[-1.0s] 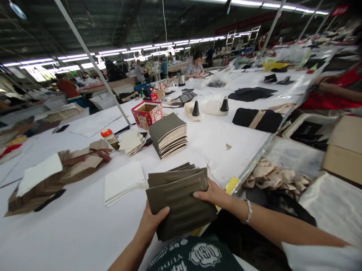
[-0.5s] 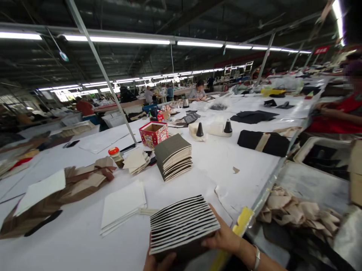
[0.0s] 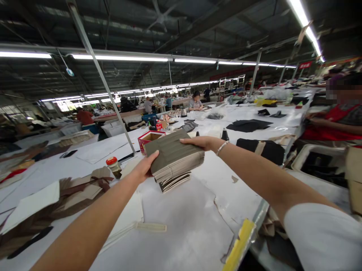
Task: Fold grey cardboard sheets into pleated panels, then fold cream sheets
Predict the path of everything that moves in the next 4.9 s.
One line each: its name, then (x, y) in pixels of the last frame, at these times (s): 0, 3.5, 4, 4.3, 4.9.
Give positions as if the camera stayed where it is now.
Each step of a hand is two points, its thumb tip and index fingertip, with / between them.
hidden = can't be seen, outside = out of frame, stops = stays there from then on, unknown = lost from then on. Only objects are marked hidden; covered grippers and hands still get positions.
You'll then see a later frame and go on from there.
stack of grey cardboard panels: (174, 154) hidden hidden hidden (166, 155)
left hand: (159, 152)/(160, 155) outside unknown

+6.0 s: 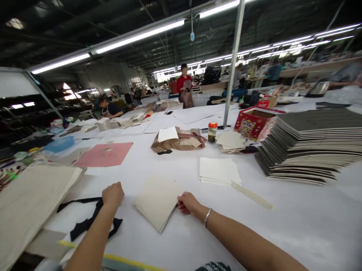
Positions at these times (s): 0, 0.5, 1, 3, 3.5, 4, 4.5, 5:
black fabric strip: (90, 215) (101, 211) stops
stack of large cream sheets: (158, 202) (172, 203) (173, 211) hidden hidden (167, 216) stops
stack of white sheets: (219, 171) (219, 171) (218, 171) (177, 171) stops
pile of small cream sheets: (231, 142) (231, 142) (231, 142) (231, 142) (229, 140) (216, 168) (214, 166) (214, 166)
left hand: (124, 187)/(123, 186) (164, 187)/(160, 190) (170, 194)/(167, 189) unknown
right hand: (177, 198)/(179, 199) (185, 204)/(185, 199) (228, 173)/(235, 173) (241, 147)/(242, 148) (236, 143)/(235, 146) (228, 176)/(235, 168) (195, 246)/(190, 227) (195, 247)/(191, 223)

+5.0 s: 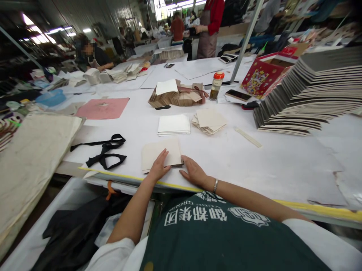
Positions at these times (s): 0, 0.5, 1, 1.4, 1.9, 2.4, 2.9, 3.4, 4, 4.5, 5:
stack of large cream sheets: (161, 156) (157, 154) (153, 151) stops
large cream sheet with grey back: (161, 154) (129, 129) (214, 165) (210, 163) stops
small cream sheet: hidden hidden hidden hidden hidden hidden hidden (208, 117) (205, 119) (202, 120) (201, 120)
left hand: (168, 165)/(169, 152) (139, 144)/(138, 136) (220, 161)/(220, 153) (196, 117)/(190, 109) (191, 114)/(188, 110) (191, 117)/(187, 112) (191, 118)/(192, 112) (208, 107)/(207, 103) (214, 100)/(209, 106) (207, 113)/(210, 112) (207, 113)/(208, 115)
right hand: (181, 171)/(180, 158) (179, 171)/(176, 162) (229, 130)/(229, 124) (201, 120)/(201, 121) (199, 115)/(199, 118) (197, 116)/(196, 116) (198, 116)/(198, 118) (217, 111)/(216, 112) (214, 110)/(212, 112) (211, 112)/(210, 113) (212, 112)/(209, 115)

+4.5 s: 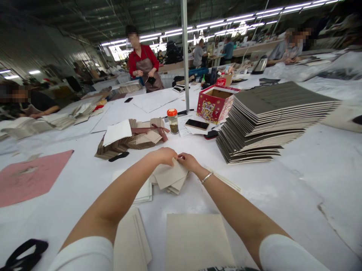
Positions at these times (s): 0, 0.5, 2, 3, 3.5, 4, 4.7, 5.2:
small cream sheet: (170, 174) (167, 177) (259, 241) (202, 250) (201, 247) stops
left hand: (173, 166)/(176, 161) (171, 169)/(174, 170) (194, 266)/(192, 241) outside outside outside outside outside
right hand: (178, 159)/(177, 159) (178, 160)/(177, 162) (276, 263)/(255, 235) (213, 257)/(210, 242) (213, 255)/(210, 239) (213, 256)/(209, 240) (212, 253)/(212, 244) (218, 251)/(224, 253)

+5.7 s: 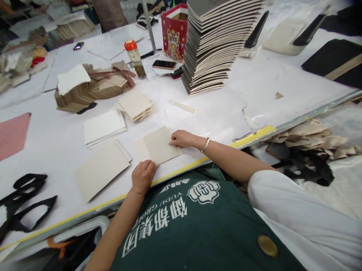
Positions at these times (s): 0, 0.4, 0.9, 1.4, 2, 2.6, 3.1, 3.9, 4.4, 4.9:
left hand: (157, 166)/(154, 167) (159, 166)/(155, 167) (168, 165)/(170, 161) (155, 163)/(148, 155) (154, 161)/(152, 154) (153, 159)/(152, 152) (143, 159)/(146, 152) (158, 168)/(151, 155) (159, 169)/(151, 156) (161, 170)/(153, 155)
right hand: (171, 144)/(175, 145) (171, 145)/(175, 146) (170, 146)/(176, 147) (169, 146)/(176, 146) (170, 144)/(176, 145) (158, 155)/(154, 142) (156, 161)/(148, 152) (151, 143)/(150, 138) (152, 145)/(152, 144) (156, 139)/(157, 140)

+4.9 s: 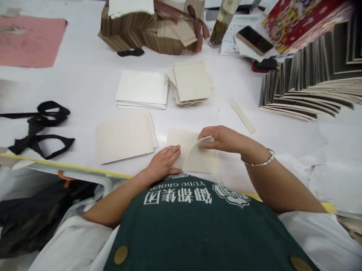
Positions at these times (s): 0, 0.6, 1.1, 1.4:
left hand: (182, 173)/(181, 152) (181, 175)/(181, 157) (181, 174)/(182, 162) (179, 172)/(182, 166)
right hand: (201, 146)/(198, 143) (193, 146)/(191, 141) (192, 147)/(190, 141) (193, 143)/(194, 134)

